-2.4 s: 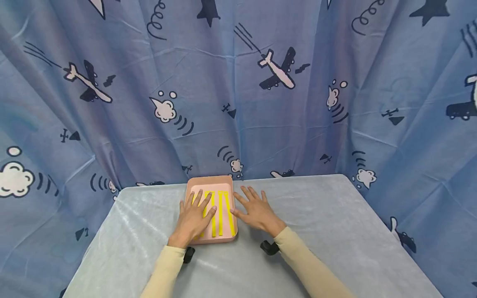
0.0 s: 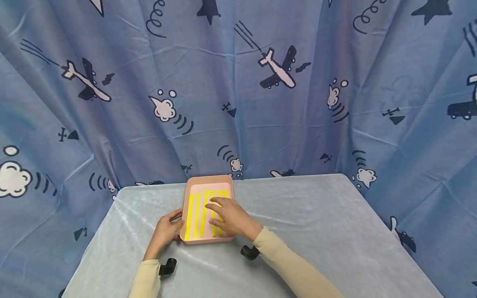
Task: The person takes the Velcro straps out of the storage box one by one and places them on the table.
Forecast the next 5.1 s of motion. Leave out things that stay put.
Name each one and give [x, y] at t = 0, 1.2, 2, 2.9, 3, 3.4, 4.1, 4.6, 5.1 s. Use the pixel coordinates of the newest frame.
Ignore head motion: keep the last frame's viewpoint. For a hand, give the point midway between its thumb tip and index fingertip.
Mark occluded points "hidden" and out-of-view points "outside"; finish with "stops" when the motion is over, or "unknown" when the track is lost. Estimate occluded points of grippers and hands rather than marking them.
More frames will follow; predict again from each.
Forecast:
right hand: [216, 214] [201, 212] [200, 213] [204, 216] [204, 216] [205, 216] [203, 215] [205, 209] [206, 208]

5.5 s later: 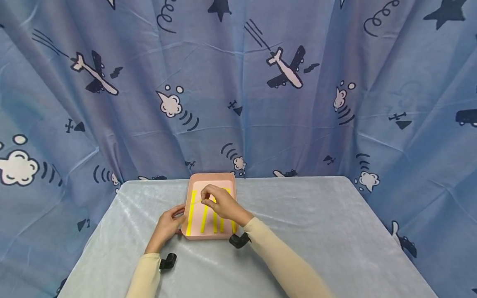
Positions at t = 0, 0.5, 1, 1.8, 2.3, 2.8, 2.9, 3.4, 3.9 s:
yellow Velcro strap: [204, 203] [211, 202] [216, 200] [235, 205] [246, 208] [250, 206] [250, 206] [246, 207] [246, 208]
right hand: [211, 201] [218, 195] [225, 192] [243, 196] [254, 199] [258, 199] [258, 199] [254, 199] [255, 200]

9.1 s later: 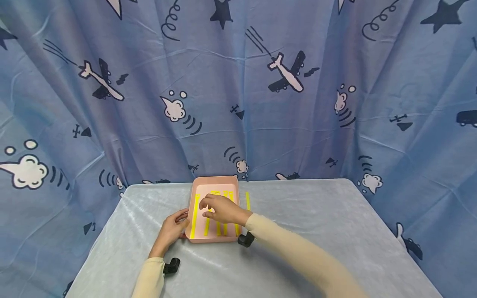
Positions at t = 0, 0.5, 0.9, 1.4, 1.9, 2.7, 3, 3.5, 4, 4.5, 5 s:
yellow Velcro strap: [209, 214] [209, 214] [209, 214] [208, 214] [208, 215] [210, 210] [212, 205] [213, 203] [214, 201] [222, 199] [232, 195]
right hand: [210, 212] [212, 214] [215, 215] [218, 214] [217, 214] [215, 208] [217, 203] [220, 201] [222, 202] [229, 199] [240, 195]

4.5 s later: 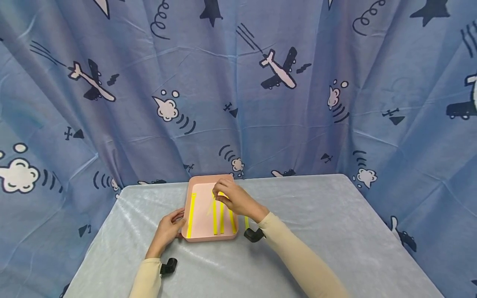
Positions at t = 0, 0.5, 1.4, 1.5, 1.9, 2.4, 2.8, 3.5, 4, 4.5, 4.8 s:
yellow Velcro strap: [216, 198] [226, 193] [241, 200] [243, 200] [249, 200] [255, 205] [255, 207] stops
right hand: [224, 198] [234, 193] [246, 194] [248, 194] [257, 193] [263, 196] [263, 198] [262, 201] stops

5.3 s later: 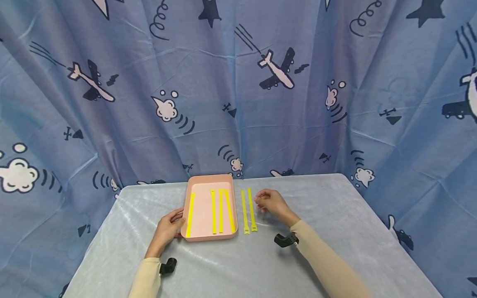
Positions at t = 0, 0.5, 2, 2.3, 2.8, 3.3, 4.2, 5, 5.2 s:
right hand: [263, 199] [253, 198] [210, 206] [206, 209] [204, 214] stops

